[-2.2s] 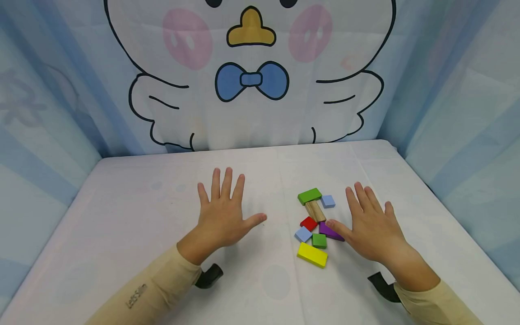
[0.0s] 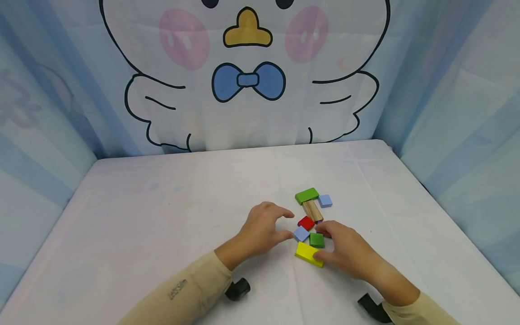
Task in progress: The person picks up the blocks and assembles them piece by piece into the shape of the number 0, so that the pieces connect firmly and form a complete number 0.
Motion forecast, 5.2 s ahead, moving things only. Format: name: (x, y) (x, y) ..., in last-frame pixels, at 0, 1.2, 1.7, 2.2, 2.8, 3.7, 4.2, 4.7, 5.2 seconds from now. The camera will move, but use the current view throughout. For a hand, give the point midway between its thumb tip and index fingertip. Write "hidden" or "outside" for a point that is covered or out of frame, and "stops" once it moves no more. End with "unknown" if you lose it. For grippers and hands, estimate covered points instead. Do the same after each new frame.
yellow rectangular block: (310, 254) (311, 253) (314, 253) (315, 252) (318, 253) (318, 257) stops
light blue square block: (301, 234) (301, 234) (301, 234) (301, 235) (299, 236) (296, 240) (297, 243) stops
left hand: (295, 226) (301, 234) (302, 234) (303, 234) (299, 234) (297, 238) (297, 241) (298, 239) (298, 244)
right hand: (315, 242) (314, 250) (316, 249) (316, 250) (318, 252) (319, 257) (318, 260) unknown

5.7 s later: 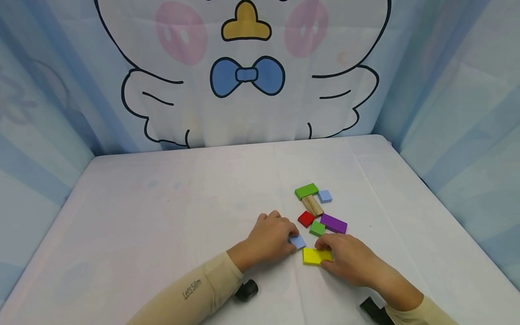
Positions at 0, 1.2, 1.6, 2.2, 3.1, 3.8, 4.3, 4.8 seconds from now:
purple rectangular block: (334, 224) (334, 224) (334, 224) (334, 224) (334, 224) (331, 220) (337, 214) (335, 213)
left hand: (298, 241) (299, 246) (300, 246) (306, 249) stops

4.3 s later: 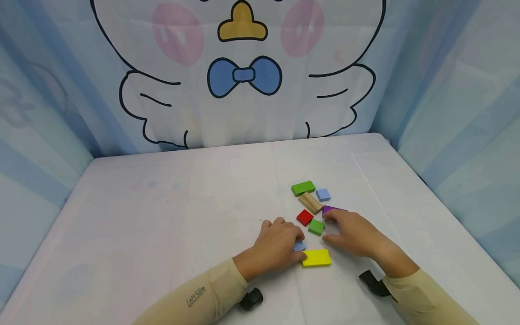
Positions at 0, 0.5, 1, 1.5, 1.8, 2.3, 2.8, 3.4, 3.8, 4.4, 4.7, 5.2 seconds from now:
green square block: (316, 227) (316, 227) (317, 227) (318, 226) (319, 226) (322, 227) (324, 229) (328, 237) (329, 241) stops
right hand: (322, 228) (320, 226) (319, 226) (315, 226) (315, 226) (320, 225) (324, 227) (328, 236) (328, 240) stops

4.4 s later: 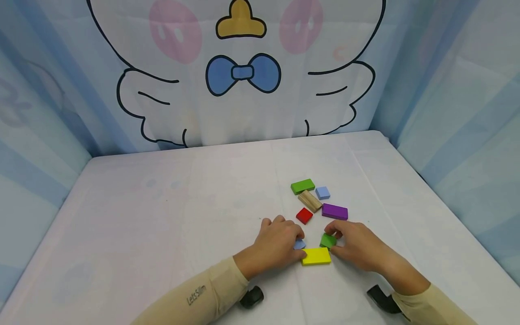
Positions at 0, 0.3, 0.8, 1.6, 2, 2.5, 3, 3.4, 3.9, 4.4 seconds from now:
right hand: (327, 241) (327, 241) (327, 241) (332, 222) (331, 212) (333, 210) (333, 211) (332, 209) (331, 210) (334, 213)

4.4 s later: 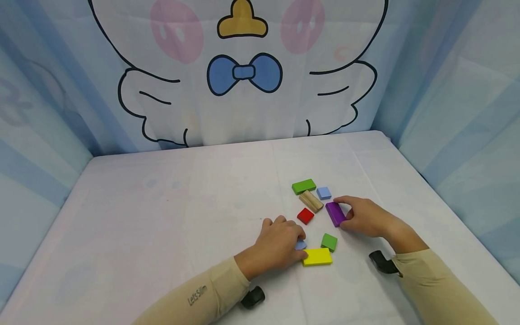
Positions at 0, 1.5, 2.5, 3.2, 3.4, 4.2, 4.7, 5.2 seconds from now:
purple rectangular block: (336, 214) (330, 217) (326, 219) stops
right hand: (336, 213) (330, 216) (326, 218) stops

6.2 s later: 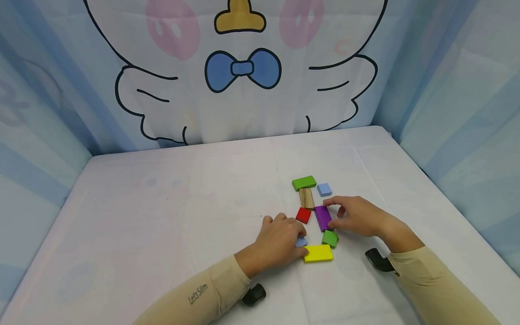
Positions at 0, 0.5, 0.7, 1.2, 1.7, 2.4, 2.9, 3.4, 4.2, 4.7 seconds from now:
light blue square block: (324, 190) (324, 190) (324, 190) (324, 189) (325, 189) (320, 193) (315, 194) stops
right hand: (324, 215) (327, 199) (326, 193) (324, 187) (324, 186) (319, 191) (314, 194) (308, 196) (311, 195) (313, 196)

